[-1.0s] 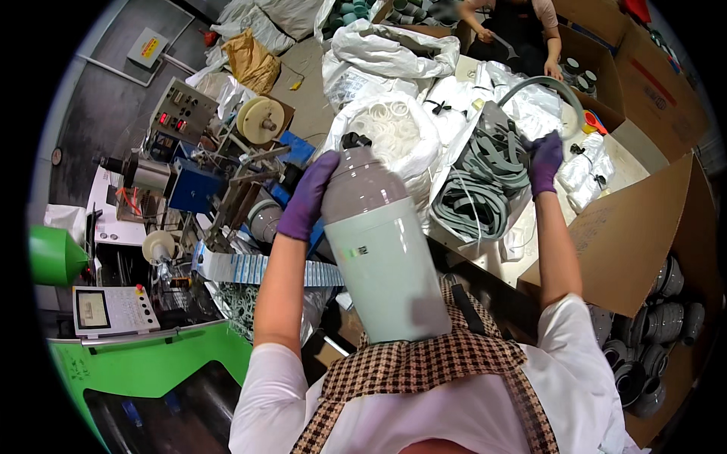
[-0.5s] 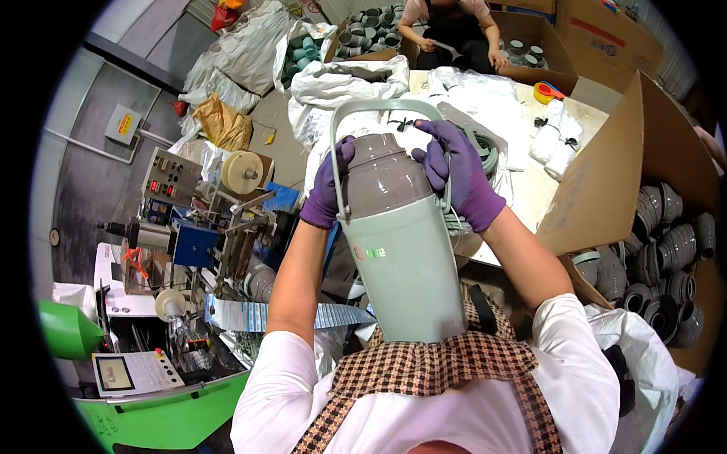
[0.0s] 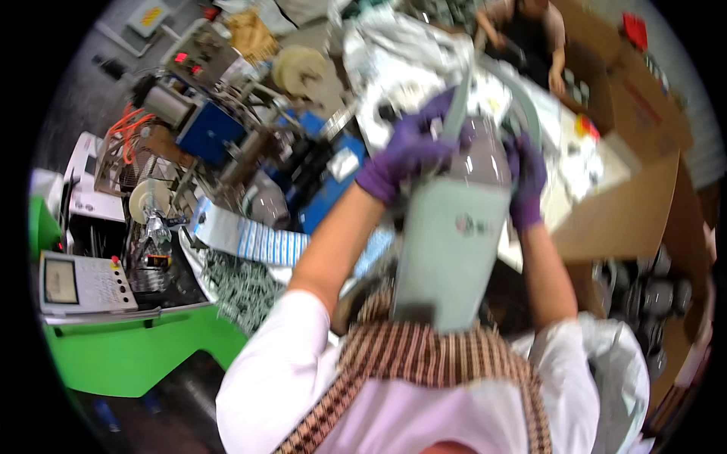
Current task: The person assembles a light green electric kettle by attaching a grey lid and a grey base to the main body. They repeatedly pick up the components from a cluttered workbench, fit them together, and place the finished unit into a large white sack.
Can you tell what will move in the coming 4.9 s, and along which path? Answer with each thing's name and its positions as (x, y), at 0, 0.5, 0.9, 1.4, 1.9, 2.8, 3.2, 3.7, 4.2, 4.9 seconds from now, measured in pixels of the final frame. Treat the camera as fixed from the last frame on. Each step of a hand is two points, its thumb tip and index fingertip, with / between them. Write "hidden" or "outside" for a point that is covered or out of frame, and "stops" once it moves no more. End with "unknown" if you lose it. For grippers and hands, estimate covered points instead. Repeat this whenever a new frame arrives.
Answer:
light green kettle body with grey top: (454, 233) (342, 290) (262, 360) (453, 282) (522, 298) (489, 233) (486, 253) (518, 304) (549, 297) (590, 177)
grey-green curved handle: (498, 68) (437, 104) (428, 300) (447, 354) (462, 325) (478, 233) (484, 246) (496, 269) (508, 273) (513, 196)
grey round base: hidden hidden hidden hidden hidden (557, 413) (584, 408) (569, 310) (549, 297) (532, 230)
left hand: (445, 161)/(462, 110) (367, 221)/(380, 207) (371, 296)/(380, 271) (424, 137)/(447, 143) (476, 185)/(482, 190) (394, 208)/(385, 175) (394, 229)/(383, 194) (367, 185)/(380, 182) (403, 189)/(403, 195) (539, 238)/(542, 223)
right hand: (515, 156)/(509, 145) (501, 204)/(493, 173) (450, 315)/(457, 295) (478, 323)/(485, 307) (504, 413)/(519, 407) (556, 431)/(553, 430) (560, 430)/(582, 429) (547, 337)/(567, 307) (538, 308)/(545, 294) (563, 219)/(550, 204)

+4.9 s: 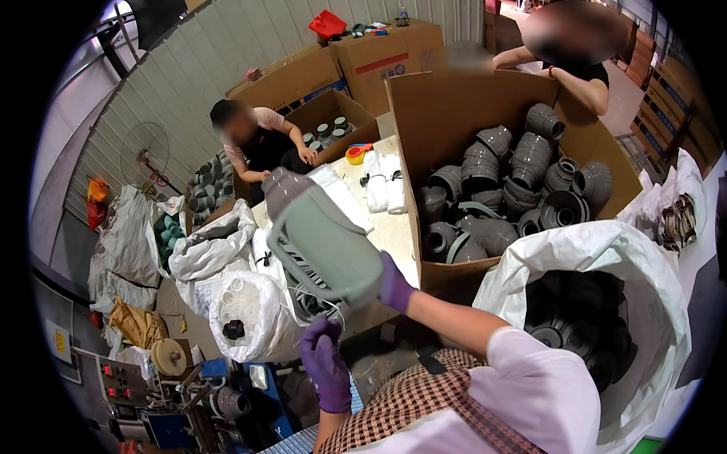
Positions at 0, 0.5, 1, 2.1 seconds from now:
light green kettle body with grey top: (320, 238) (268, 230) stops
grey round base: (368, 291) (285, 223) hidden hidden
left hand: (323, 337)/(322, 320) (327, 396)/(328, 386) unknown
right hand: (379, 253)/(361, 255) (315, 308)/(317, 304) (473, 348)/(474, 343) (419, 400)/(419, 395)

